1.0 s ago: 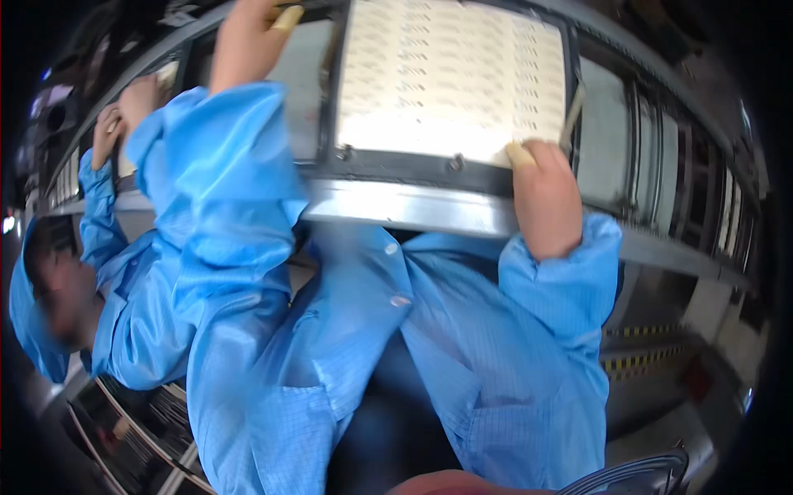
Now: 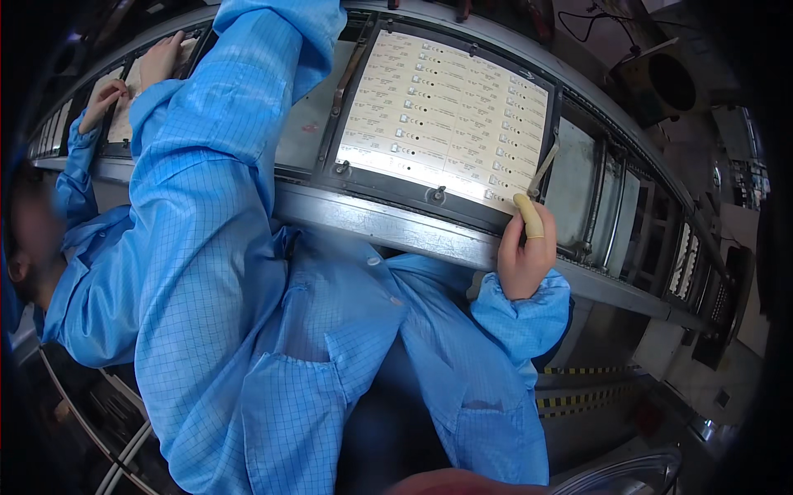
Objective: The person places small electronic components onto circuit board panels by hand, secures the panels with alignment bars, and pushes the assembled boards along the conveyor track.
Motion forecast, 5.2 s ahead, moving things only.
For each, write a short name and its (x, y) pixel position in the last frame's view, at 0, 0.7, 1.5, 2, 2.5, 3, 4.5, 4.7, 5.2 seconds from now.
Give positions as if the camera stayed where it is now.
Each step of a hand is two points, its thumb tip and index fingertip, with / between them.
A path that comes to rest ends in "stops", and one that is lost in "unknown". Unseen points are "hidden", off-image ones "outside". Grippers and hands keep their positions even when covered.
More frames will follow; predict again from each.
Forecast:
small white electronic component: hidden (461, 172) (436, 180) (426, 165) (424, 168) hidden hidden hidden hidden
left hand: outside (402, 107)/(425, 103) (349, 10)/(350, 12) (360, 30)/(362, 33) (369, 44)/(370, 43) (378, 46)/(378, 42) (84, 192)/(85, 180) (163, 36)/(172, 25) (372, 50)/(364, 52)
right hand: (524, 216)/(525, 198) (456, 182)/(478, 128) (442, 180)/(428, 171) (428, 176)/(426, 160) (432, 170)/(428, 157) (424, 165)/(421, 152) (506, 140)/(513, 124) (479, 116)/(477, 96) (470, 8)/outside

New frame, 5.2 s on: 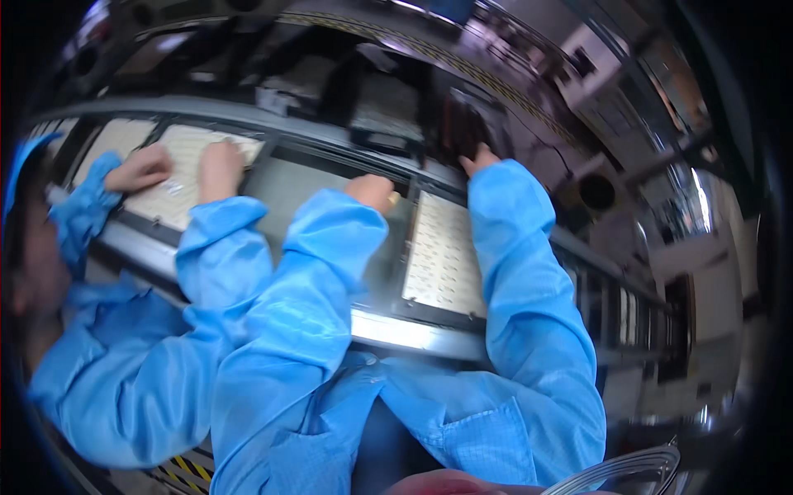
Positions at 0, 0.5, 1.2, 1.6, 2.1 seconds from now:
dark reddish-brown alignment bar: (468, 134) (472, 128) (479, 142) (523, 194) (528, 235)
left hand: (394, 198)/(383, 198) (399, 188)/(391, 186) (184, 242)/(250, 233) (122, 291)/(209, 278) (356, 125)/(355, 166)
right hand: (461, 161)/(481, 149) (474, 162)/(490, 147) (496, 175)/(497, 144) (532, 236)/(542, 198) (527, 274)/(542, 237)

